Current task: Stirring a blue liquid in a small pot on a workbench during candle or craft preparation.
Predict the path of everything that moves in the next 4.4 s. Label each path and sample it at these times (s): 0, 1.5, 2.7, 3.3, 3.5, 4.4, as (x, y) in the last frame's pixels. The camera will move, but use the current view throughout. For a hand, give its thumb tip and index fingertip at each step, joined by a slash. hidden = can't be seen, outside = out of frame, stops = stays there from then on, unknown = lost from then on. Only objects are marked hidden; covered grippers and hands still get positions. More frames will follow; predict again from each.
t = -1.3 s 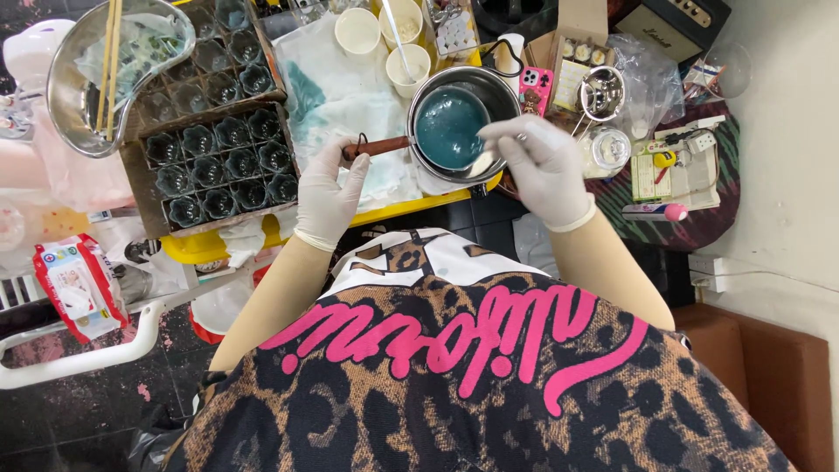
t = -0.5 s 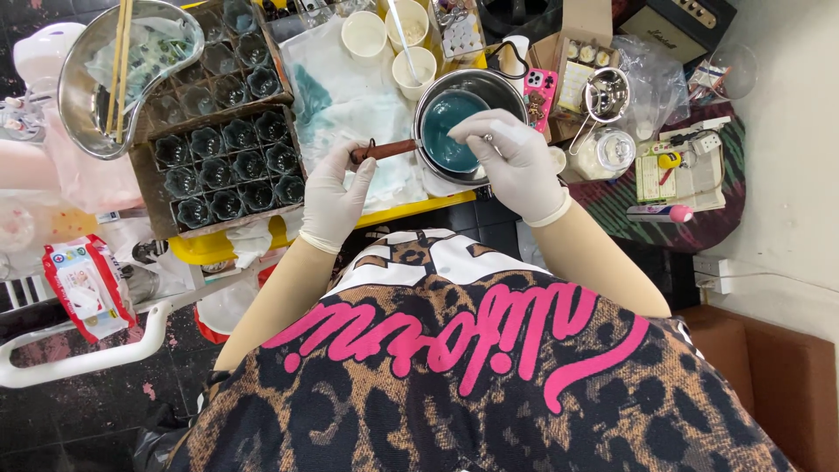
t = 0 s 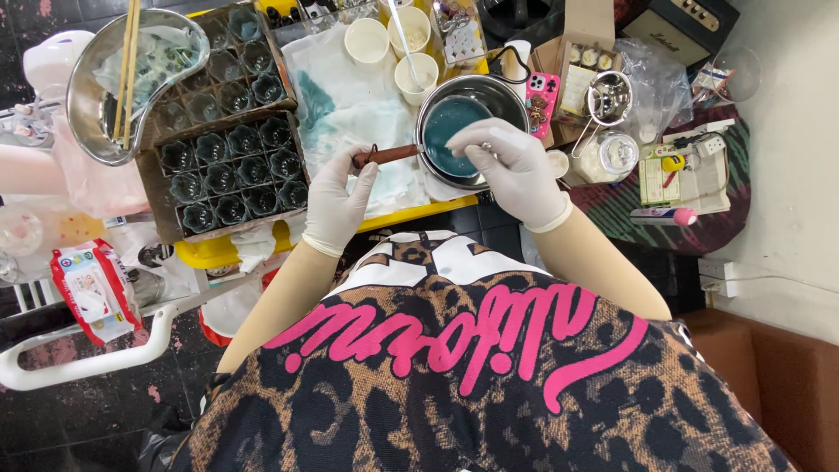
thin metal stirring rod: (469, 147) (500, 141) (492, 165) (490, 164) (481, 161) (506, 159)
right hand: (470, 148)/(456, 145) (516, 139)/(504, 136) (514, 162)/(503, 159) (509, 161)/(496, 159) (487, 167)/(472, 165) (529, 154)/(516, 152)

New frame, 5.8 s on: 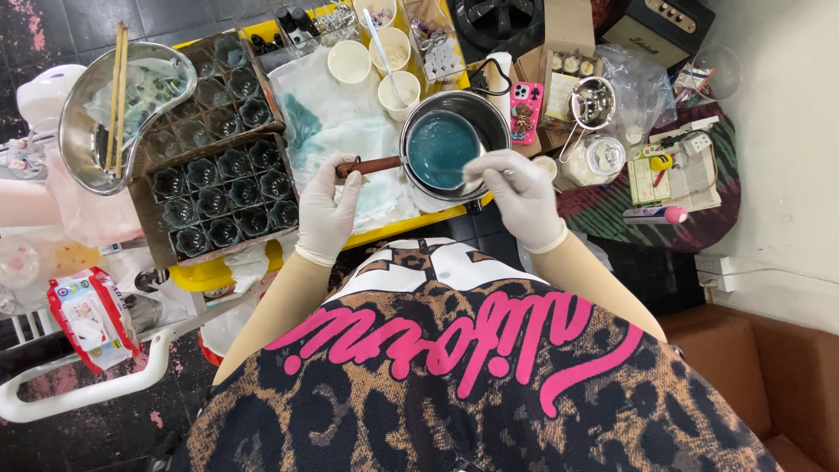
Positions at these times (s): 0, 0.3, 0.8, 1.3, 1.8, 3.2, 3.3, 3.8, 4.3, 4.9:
thin metal stirring rod: (465, 170) (481, 138) (491, 155) (504, 136) (466, 152) (489, 160) (492, 150) (483, 156) (478, 167) (469, 167)
small pot with wooden handle: (440, 149) (440, 150) (441, 151) (443, 149) (446, 152) (460, 155) (461, 160) (461, 155) stops
left hand: (357, 175)/(355, 159) (357, 175)/(355, 159) (358, 176)/(358, 161) (361, 177)/(360, 162) (364, 179)/(360, 161) (382, 182)/(380, 166) (383, 184)/(381, 166) (382, 184)/(378, 166) stops
right hand: (486, 170)/(473, 168) (527, 136)/(514, 131) (528, 133)/(516, 127) (534, 136)/(526, 123) (476, 149)/(468, 141) (480, 165)/(472, 156) (493, 158)/(487, 146) (480, 166)/(473, 155) (478, 171)/(469, 163) (469, 172)/(459, 162)

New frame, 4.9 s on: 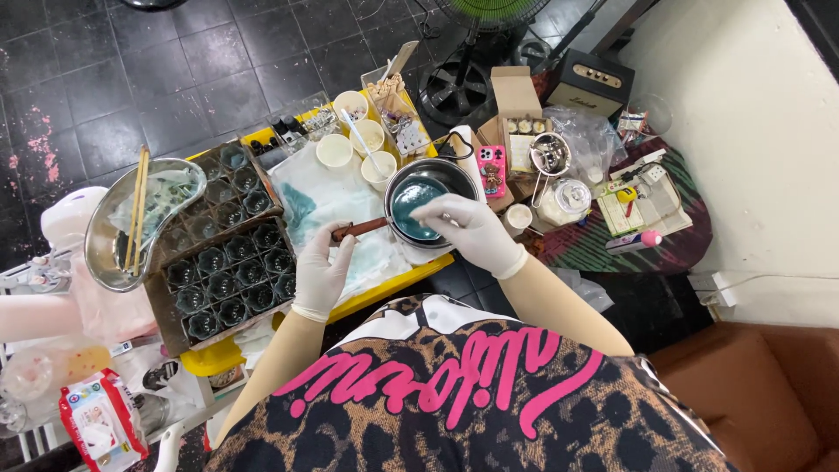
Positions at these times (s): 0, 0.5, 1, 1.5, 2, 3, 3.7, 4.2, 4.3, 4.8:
thin metal stirring rod: (427, 218) (441, 212) (456, 199) (433, 195) (396, 201) (404, 180) (439, 176) (411, 202) (413, 196) (426, 204)
right hand: (428, 223)/(418, 215) (443, 216)/(429, 207) (465, 193)/(454, 183) (433, 197)/(423, 189) (382, 210)/(370, 203) (390, 182)/(379, 182) (449, 165)/(438, 161) (407, 207)/(399, 204) (411, 194)/(403, 186) (427, 206)/(418, 202)

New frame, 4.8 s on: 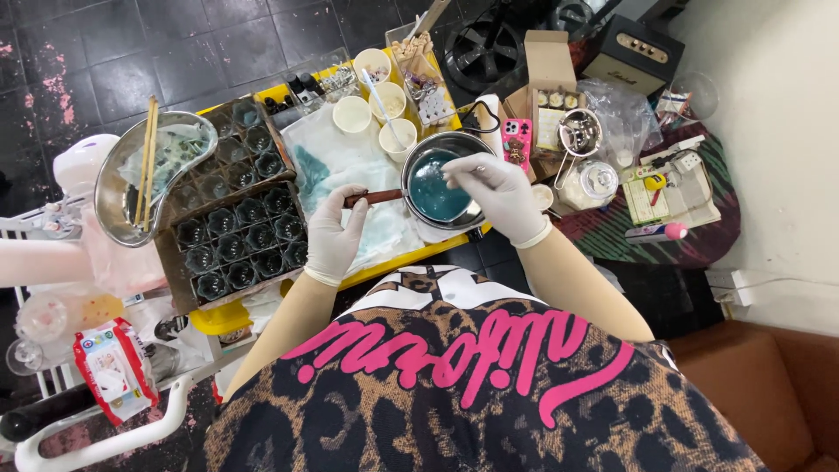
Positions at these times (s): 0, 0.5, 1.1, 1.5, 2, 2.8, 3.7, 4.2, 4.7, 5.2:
thin metal stirring rod: (455, 177) (458, 203) (467, 205) (487, 187) (472, 183) (465, 205) (457, 181) (455, 199) (452, 213) (456, 212)
right hand: (455, 179)/(447, 174) (459, 207)/(450, 199) (469, 203)/(460, 197) (495, 183)/(487, 172) (478, 185)/(469, 177) (471, 208)/(460, 200) (458, 188)/(449, 178) (456, 203)/(441, 191) (452, 214)/(439, 207) (460, 212)/(449, 207)

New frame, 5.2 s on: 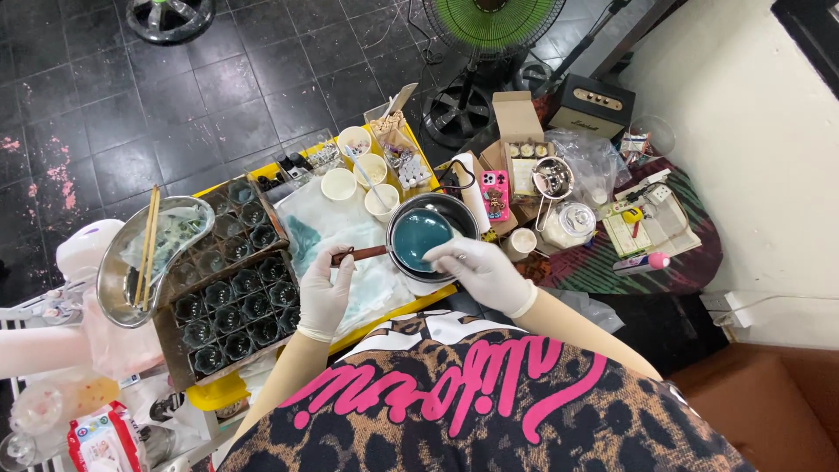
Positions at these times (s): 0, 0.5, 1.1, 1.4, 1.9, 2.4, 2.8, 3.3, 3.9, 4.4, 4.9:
thin metal stirring rod: (439, 258) (451, 251) (448, 254) (444, 257) (437, 271) (453, 263) (449, 240) (427, 257) (426, 262) (425, 253) (457, 219)
left hand: (352, 261)/(350, 250) (351, 262)/(348, 250) (345, 265)/(342, 253) (352, 269)/(349, 257) (357, 278)/(353, 266) (358, 276)/(354, 264) (356, 277)/(353, 264) (340, 271)/(336, 258) stops
right hand: (443, 258)/(433, 254) (460, 250)/(448, 248) (452, 254)/(439, 253) (441, 261)/(431, 260) (439, 274)/(429, 273) (462, 259)/(448, 256) (454, 240)/(441, 236) (427, 263)/(417, 262) (423, 267)/(414, 263) (429, 253)/(416, 253) (472, 205)/(461, 206)

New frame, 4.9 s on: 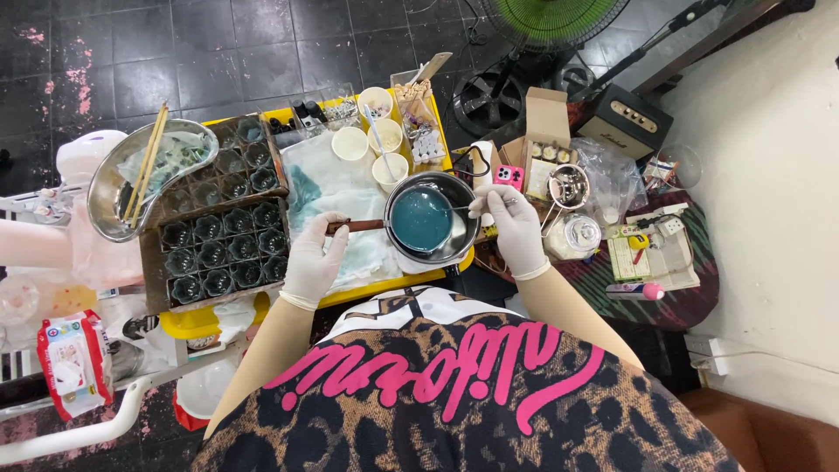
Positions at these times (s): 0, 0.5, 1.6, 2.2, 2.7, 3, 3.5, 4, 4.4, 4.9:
thin metal stirring rod: (469, 208) (479, 202) (479, 208) (472, 213) (480, 207) (473, 212) (474, 208) (448, 218) (445, 223) (451, 213)
right hand: (487, 198)/(476, 196) (525, 186)/(512, 175) (519, 202)/(514, 189) (506, 200)/(501, 192) (505, 202)/(497, 198) (500, 200)/(496, 194) (502, 207)/(491, 204) (444, 222)/(433, 219) (446, 226)/(433, 219) (453, 220)/(441, 211)

